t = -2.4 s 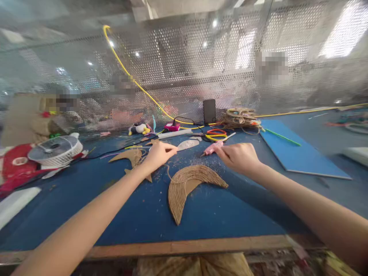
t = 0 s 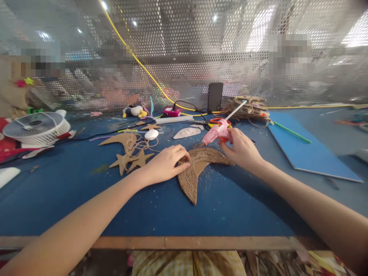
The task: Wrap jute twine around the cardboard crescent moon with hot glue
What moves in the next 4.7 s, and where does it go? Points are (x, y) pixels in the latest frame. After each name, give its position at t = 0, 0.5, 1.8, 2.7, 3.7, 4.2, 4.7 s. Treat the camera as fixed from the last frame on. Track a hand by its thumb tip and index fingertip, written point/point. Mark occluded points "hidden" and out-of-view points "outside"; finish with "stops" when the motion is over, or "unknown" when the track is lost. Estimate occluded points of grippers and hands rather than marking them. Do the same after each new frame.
pink hot glue gun: (219, 132) (215, 136) (212, 140) (212, 140) (213, 140) (214, 144) (227, 127)
left hand: (189, 164)/(189, 162) (186, 161)/(190, 164) (186, 164)/(194, 159) (186, 163)/(194, 159) (187, 163)/(194, 161) (196, 175)/(192, 160) (189, 180)/(193, 156)
right hand: (220, 142)/(223, 135) (220, 146)/(222, 139) (221, 148)/(220, 144) (222, 146)/(220, 141) (224, 142)/(221, 138) (226, 142)/(215, 133) (231, 135)/(234, 120)

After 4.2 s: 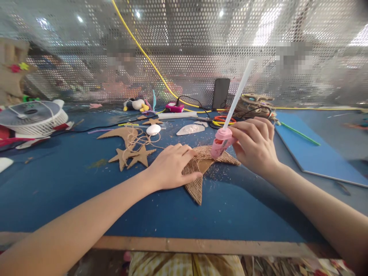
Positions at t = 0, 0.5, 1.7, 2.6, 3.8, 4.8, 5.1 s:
pink hot glue gun: (223, 141) (235, 124) (224, 136) stops
left hand: (200, 174)/(196, 158) (193, 178)/(197, 153) (194, 163)/(194, 164) (194, 165)/(196, 165) (193, 165)/(194, 165) (193, 169)/(196, 152) (193, 175)/(197, 154)
right hand: (234, 140)/(224, 130) (238, 133)/(243, 117) (216, 165)/(207, 165) (213, 169)/(206, 166) (215, 166)/(205, 162) (229, 142)/(228, 143) (242, 134)/(240, 135)

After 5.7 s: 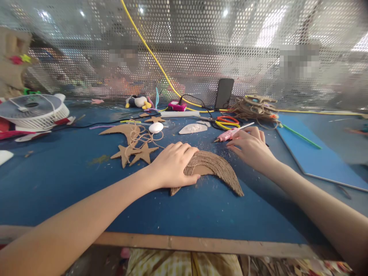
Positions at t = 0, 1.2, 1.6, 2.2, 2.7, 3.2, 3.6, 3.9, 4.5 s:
right hand: (228, 146)/(227, 148) (230, 148)/(229, 151) (229, 147)/(229, 148) (239, 135)/(237, 142) (225, 146)/(227, 154) (212, 168)/(209, 168) (211, 164)/(211, 166) (214, 156)/(213, 158) (221, 146)/(227, 144)

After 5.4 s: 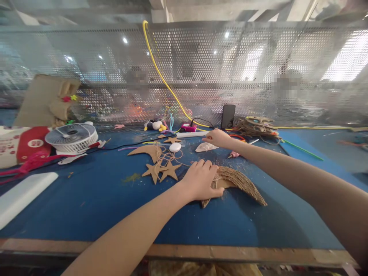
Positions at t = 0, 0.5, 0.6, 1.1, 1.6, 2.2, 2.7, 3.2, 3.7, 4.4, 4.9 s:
twine-covered cardboard crescent moon: (225, 176) (226, 176) (225, 176) (226, 176) (226, 176) (226, 177) (225, 176) (225, 174) (224, 172) (222, 166) (221, 166)
pink hot glue gun: (236, 154) (236, 154) (236, 154) (236, 154) (236, 154) (236, 154) (236, 154) (245, 150) (250, 140) (247, 141) (241, 147)
left hand: (223, 190)/(216, 170) (223, 189)/(217, 170) (223, 190)/(217, 171) (223, 190)/(217, 170) (223, 190)/(217, 170) (224, 189)/(217, 169) (224, 189)/(217, 169) (223, 186)/(215, 166) (223, 185)/(214, 166) (212, 171)/(210, 170) (213, 166)/(211, 170)
right hand: (202, 139)/(209, 143) (205, 141)/(207, 138) (205, 139)/(209, 139) (207, 142)/(211, 140) (208, 140)/(205, 141) (214, 140)/(212, 142) (237, 142)/(236, 152) (245, 155)/(255, 158) (251, 147)/(261, 153) (245, 151)/(251, 150) (242, 156)/(244, 152)

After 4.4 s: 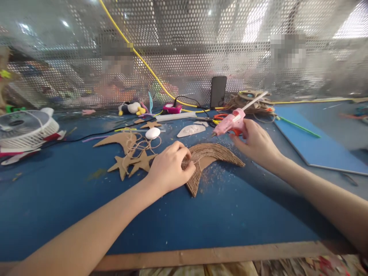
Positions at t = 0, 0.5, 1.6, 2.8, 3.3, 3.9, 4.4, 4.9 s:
twine-covered cardboard crescent moon: (203, 155) (201, 155) (200, 156) (201, 155) (201, 156) (204, 157) (210, 164) (207, 163)
pink hot glue gun: (232, 123) (224, 131) (219, 135) (218, 136) (218, 138) (232, 123) (229, 135) (226, 138)
left hand: (190, 161)/(189, 160) (191, 156)/(190, 160) (189, 156)/(199, 153) (191, 160)/(199, 153) (195, 161)/(197, 159) (194, 173)/(192, 162) (199, 170)/(199, 165) (198, 170)/(202, 165)
right hand: (232, 135)/(239, 133) (228, 141)/(230, 135) (227, 144)/(228, 140) (229, 140)/(227, 137) (231, 139)/(223, 129) (236, 133)/(238, 121) (229, 139)/(235, 132) (223, 165)/(212, 167)

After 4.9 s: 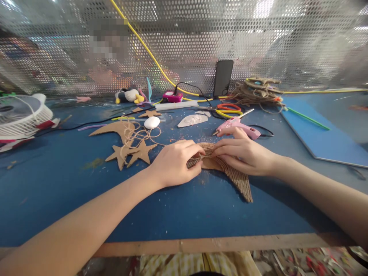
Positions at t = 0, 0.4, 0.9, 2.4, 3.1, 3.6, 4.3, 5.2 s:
left hand: (199, 161)/(203, 156) (200, 161)/(203, 159) (200, 162)/(204, 161) (200, 162)/(204, 157) (201, 163)/(196, 162) (201, 163)/(196, 163) (203, 167)/(198, 148) (202, 165)/(202, 163)
right hand: (225, 156)/(214, 158) (224, 159)/(215, 161) (223, 159)/(214, 161) (226, 149)/(225, 152) (223, 148)/(220, 147) (237, 134)/(230, 136) (238, 131)/(227, 133) (222, 158)/(208, 157)

